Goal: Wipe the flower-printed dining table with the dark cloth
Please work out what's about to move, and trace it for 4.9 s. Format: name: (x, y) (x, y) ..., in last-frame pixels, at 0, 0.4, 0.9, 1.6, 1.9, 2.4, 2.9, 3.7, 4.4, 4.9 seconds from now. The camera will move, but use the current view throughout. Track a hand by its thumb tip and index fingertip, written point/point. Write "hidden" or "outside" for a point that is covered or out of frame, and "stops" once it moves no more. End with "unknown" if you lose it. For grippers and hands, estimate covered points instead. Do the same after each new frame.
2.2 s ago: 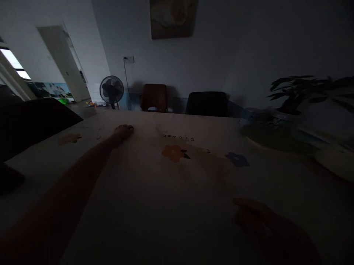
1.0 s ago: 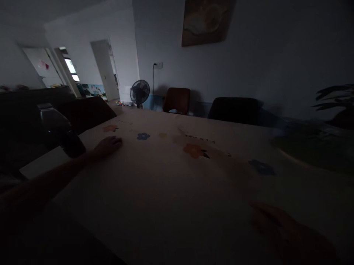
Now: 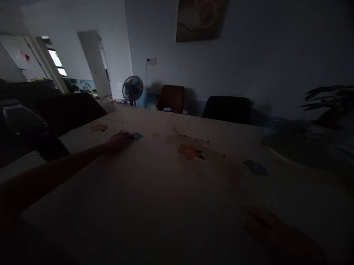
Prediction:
dark cloth: (128, 137) (156, 198) (163, 149) (162, 128) (158, 144) (219, 223) (254, 241) outside outside (79, 182)
left hand: (129, 141)/(131, 143) (154, 211)/(165, 192) (166, 153)/(167, 147) (165, 128)/(164, 128) (160, 146)/(161, 142) (231, 248)/(231, 222) outside/(267, 250) unknown
right hand: (247, 214)/(238, 208) (253, 216)/(238, 207) (249, 219)/(236, 211) (252, 217)/(239, 211) (260, 219)/(242, 209) (260, 212)/(247, 201) (285, 203)/(274, 197) (272, 206)/(262, 199) (274, 213)/(262, 201) (261, 212)/(257, 205)

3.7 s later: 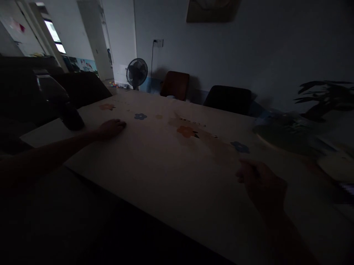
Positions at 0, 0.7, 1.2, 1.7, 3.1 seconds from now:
dark cloth: (222, 202) (217, 214) (97, 146) hidden (260, 205)
right hand: (243, 163)/(239, 161) (243, 165)/(238, 163) (235, 168)/(234, 167) (239, 167)/(235, 165) (274, 167)/(266, 164)

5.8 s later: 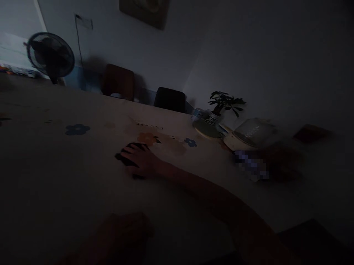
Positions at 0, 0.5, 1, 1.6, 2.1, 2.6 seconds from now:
dark cloth: (133, 157) (101, 142) (176, 161) (177, 159) (97, 150) hidden
left hand: (143, 239)/(148, 240) (136, 235)/(145, 226) (135, 233)/(144, 236) (135, 230)/(144, 233) (137, 239)/(147, 233) (135, 237)/(142, 237)
right hand: (122, 170)/(119, 153) (82, 150)/(86, 138) (172, 166)/(168, 155) (169, 164)/(169, 153) (72, 161)/(83, 145) unknown

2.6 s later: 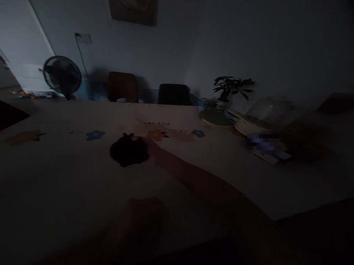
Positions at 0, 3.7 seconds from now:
left hand: (157, 217)/(163, 218) (172, 251)/(175, 232)

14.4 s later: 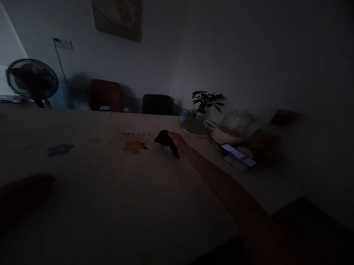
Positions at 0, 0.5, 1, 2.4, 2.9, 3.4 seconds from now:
dark cloth: (166, 141) (169, 157) (170, 153) (164, 139) (158, 149) (151, 163)
right hand: (167, 131)/(164, 132) (193, 146)/(190, 154) (189, 150)/(192, 158) (188, 152)/(191, 160) (188, 154)/(189, 161) (186, 154)/(186, 161)

